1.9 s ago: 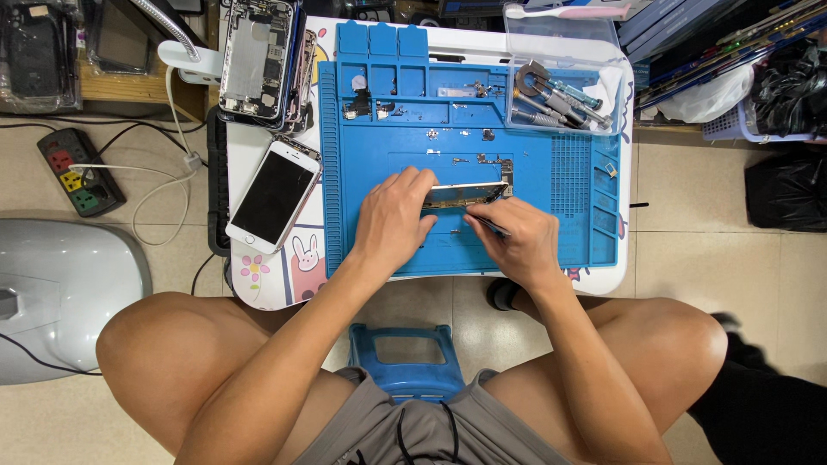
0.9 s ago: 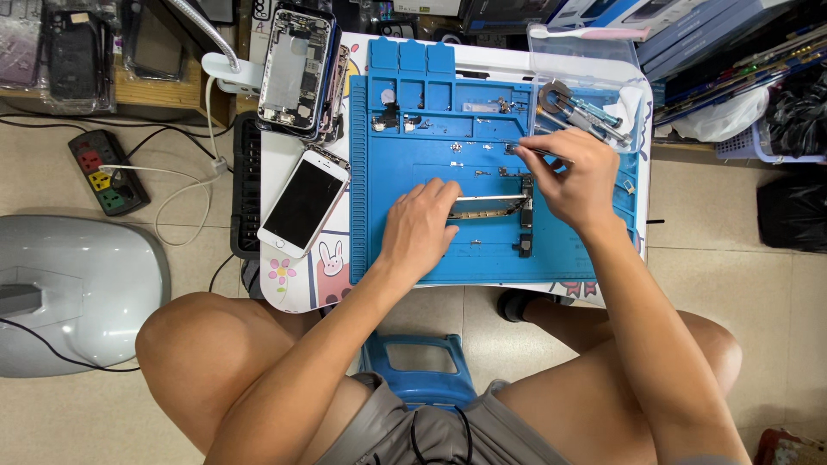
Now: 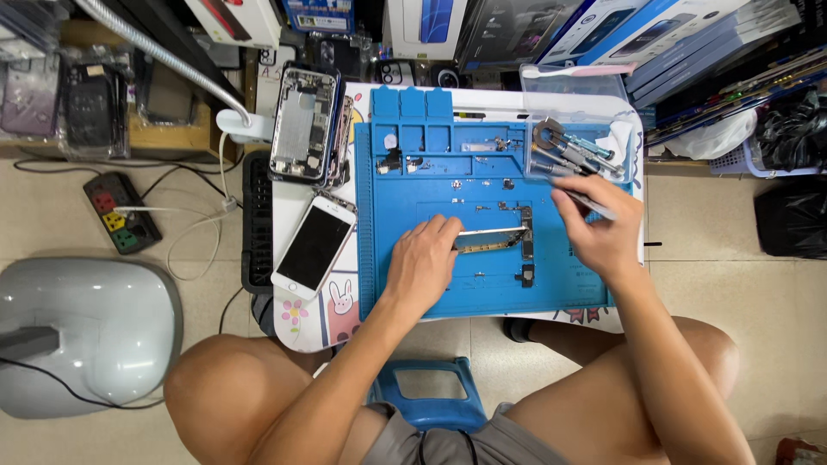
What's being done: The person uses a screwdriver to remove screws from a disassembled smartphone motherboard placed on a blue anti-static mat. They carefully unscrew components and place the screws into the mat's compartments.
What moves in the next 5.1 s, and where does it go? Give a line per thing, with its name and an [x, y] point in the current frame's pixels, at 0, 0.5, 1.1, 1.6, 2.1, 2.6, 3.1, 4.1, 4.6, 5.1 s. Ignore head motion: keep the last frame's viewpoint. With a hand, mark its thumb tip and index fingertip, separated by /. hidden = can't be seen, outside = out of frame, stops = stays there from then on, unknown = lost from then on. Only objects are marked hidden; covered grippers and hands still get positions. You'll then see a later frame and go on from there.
gold phone rear housing: [478, 240] [490, 239] [494, 228] [505, 248] [481, 227] [474, 235] [478, 239] [483, 241] [478, 241] [477, 237]
silver tweezers: [588, 203] [587, 230] [585, 235] [587, 243] stops
left hand: [450, 254]/[457, 238] [461, 249]/[469, 245] [477, 254]/[476, 219] [494, 275]/[471, 197] [506, 244]/[500, 213] [459, 241]/[468, 238] [465, 249]/[485, 226] [473, 248]/[486, 238] [451, 247]/[468, 240] [450, 247]/[466, 240]
right hand: [553, 187]/[548, 184] [583, 240]/[578, 222] [586, 251]/[579, 239] [540, 252]/[538, 230] [498, 261]/[502, 249] [615, 160]/[614, 153] [607, 163]/[609, 159] [595, 171]/[597, 156] [607, 149]/[606, 141] [603, 151]/[602, 138]

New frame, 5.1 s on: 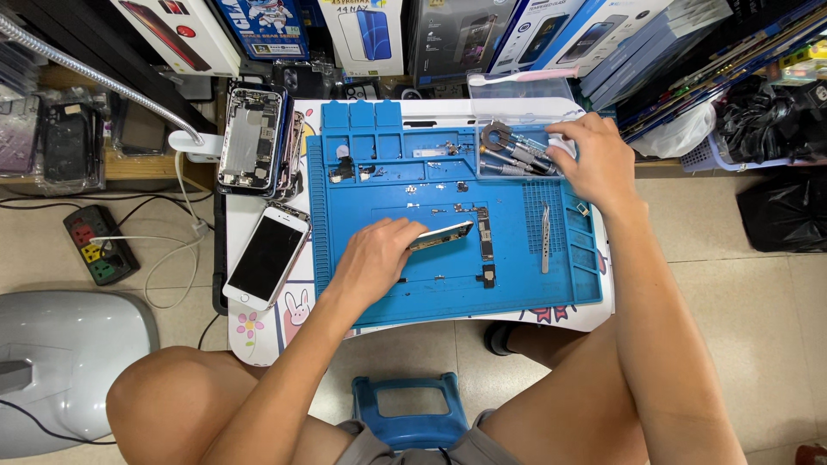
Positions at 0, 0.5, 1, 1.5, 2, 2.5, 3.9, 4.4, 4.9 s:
gold phone rear housing: [430, 239] [431, 240] [432, 239] [434, 238] [420, 242] [407, 244] stops
blue-handled precision screwdriver: hidden [528, 144] [525, 146] [542, 177] [451, 232] [424, 238] [420, 237] [406, 236] [405, 236]
left hand: [405, 250]/[419, 242] [404, 252]/[418, 245] [406, 249]/[416, 248] [406, 246]/[418, 244] [397, 254]/[417, 229] [393, 254]/[412, 228] [394, 247]/[401, 235] [396, 250]/[399, 234] [399, 251]/[394, 241]
right hand: [552, 149]/[549, 136] [537, 144]/[538, 143] [527, 148]/[535, 142] [526, 160]/[527, 167] [440, 223]/[440, 233] [413, 234]/[419, 238] [410, 237]/[409, 232] [410, 221]/[397, 217] [407, 230]/[400, 225]

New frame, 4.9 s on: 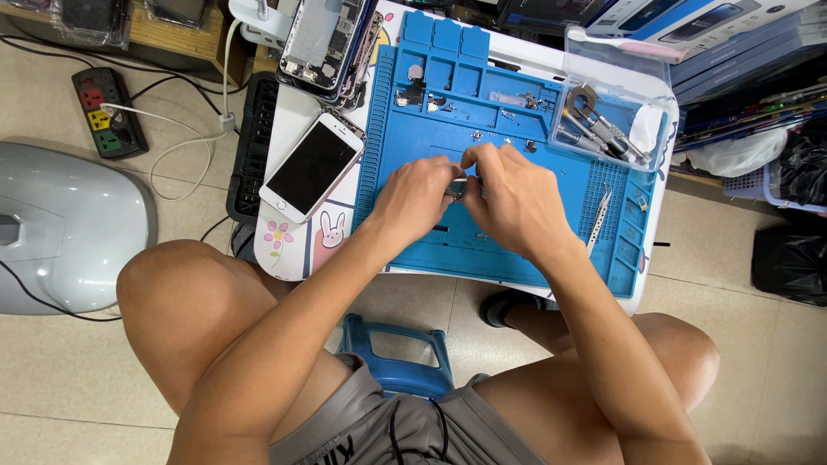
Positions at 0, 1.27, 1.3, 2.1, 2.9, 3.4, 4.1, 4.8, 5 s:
gold phone rear housing: [457, 187] [461, 190] [461, 189] [480, 192] [487, 194] [482, 194] [469, 191] stops
blue-handled precision screwdriver: [470, 180] [483, 188] [484, 188] [512, 207] [521, 218] [531, 209] [507, 191] stops
left hand: [450, 196]/[448, 184] [447, 193]/[454, 183] [447, 194]/[454, 184] [452, 202]/[465, 186] [464, 211]/[472, 175] [460, 205]/[472, 179] stops
right hand: [474, 174]/[470, 166] [473, 175]/[474, 169] [472, 173]/[474, 169] [511, 205]/[509, 199] [512, 215]/[512, 215] [516, 203]/[514, 203] [498, 186]/[499, 191] stops

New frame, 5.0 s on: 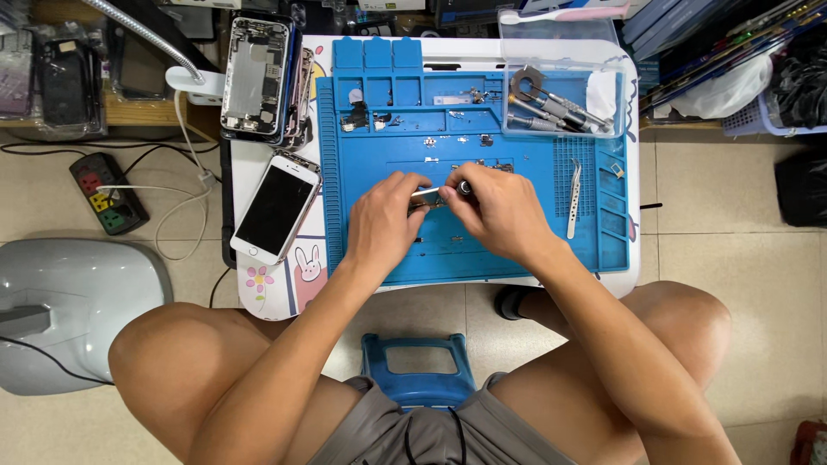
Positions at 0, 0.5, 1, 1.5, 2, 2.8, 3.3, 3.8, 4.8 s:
blue-handled precision screwdriver: [461, 189] [459, 186] [443, 195] [442, 193] [442, 191] [449, 192] [450, 195] [451, 197] [471, 207]
right hand: [449, 190]/[453, 191] [449, 187]/[454, 190] [447, 182]/[446, 174] [442, 181]/[432, 168] [434, 179]/[437, 167] [442, 179]/[439, 167] [439, 189]/[438, 174] [446, 198]/[446, 186] [465, 202]/[469, 196]

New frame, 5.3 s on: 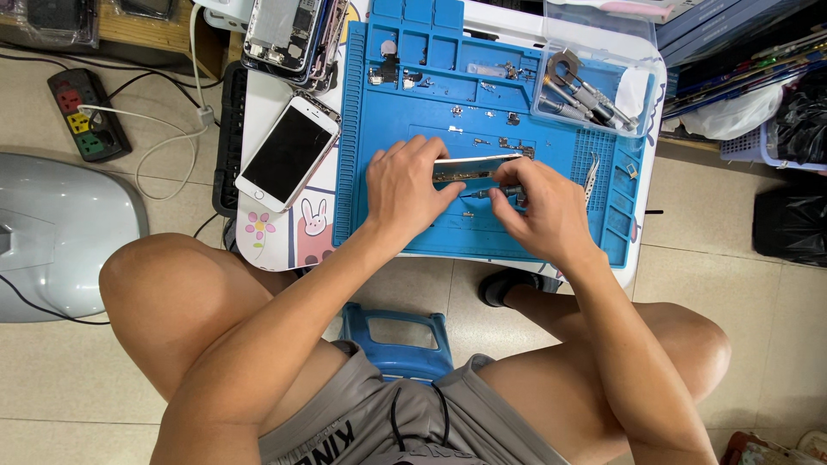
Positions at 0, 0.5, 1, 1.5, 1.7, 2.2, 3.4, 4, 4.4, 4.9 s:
silver tweezers: [589, 182] [589, 182] [589, 182] [589, 182] [589, 182] [589, 182] [492, 184] [480, 180] [540, 147] [523, 98]
blue-handled precision screwdriver: [504, 192] [504, 195] [573, 162] [634, 84] [622, 85] [621, 94] [610, 90] stops
left hand: [455, 187]/[443, 164] [459, 189]/[444, 163] [466, 193]/[445, 163] [449, 191]/[442, 168] [444, 187]/[442, 166] [438, 180]/[439, 167] [431, 182]/[439, 170] stops
right hand: [493, 189]/[497, 183] [490, 193]/[493, 185] [563, 159]/[564, 159] [629, 92]/[632, 75] [620, 92]/[618, 76] [624, 105]/[628, 97] [495, 188]/[489, 184] [484, 180]/[478, 182] [531, 148]/[526, 145] [520, 97]/[515, 95]

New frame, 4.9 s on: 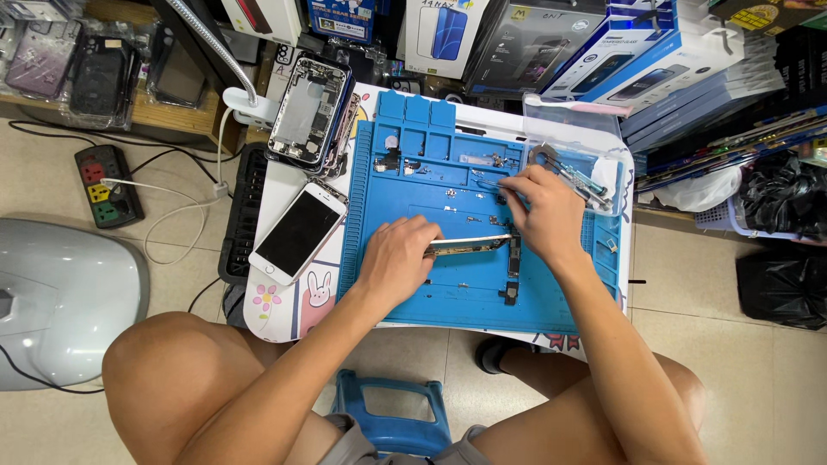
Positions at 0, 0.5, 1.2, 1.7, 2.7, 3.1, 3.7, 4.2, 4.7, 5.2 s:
silver tweezers: [509, 189] [503, 187] [573, 275] [518, 272] [511, 276] [492, 281] [492, 281] [572, 233] [549, 186] [542, 183]
right hand: [506, 186]/[502, 185] [505, 187]/[500, 181] [598, 275]/[589, 238] [488, 272]/[488, 260] [484, 272]/[479, 267] [471, 277]/[465, 270] [470, 276]/[464, 273] [536, 226]/[532, 222] [525, 187]/[520, 185] [523, 185]/[520, 179]

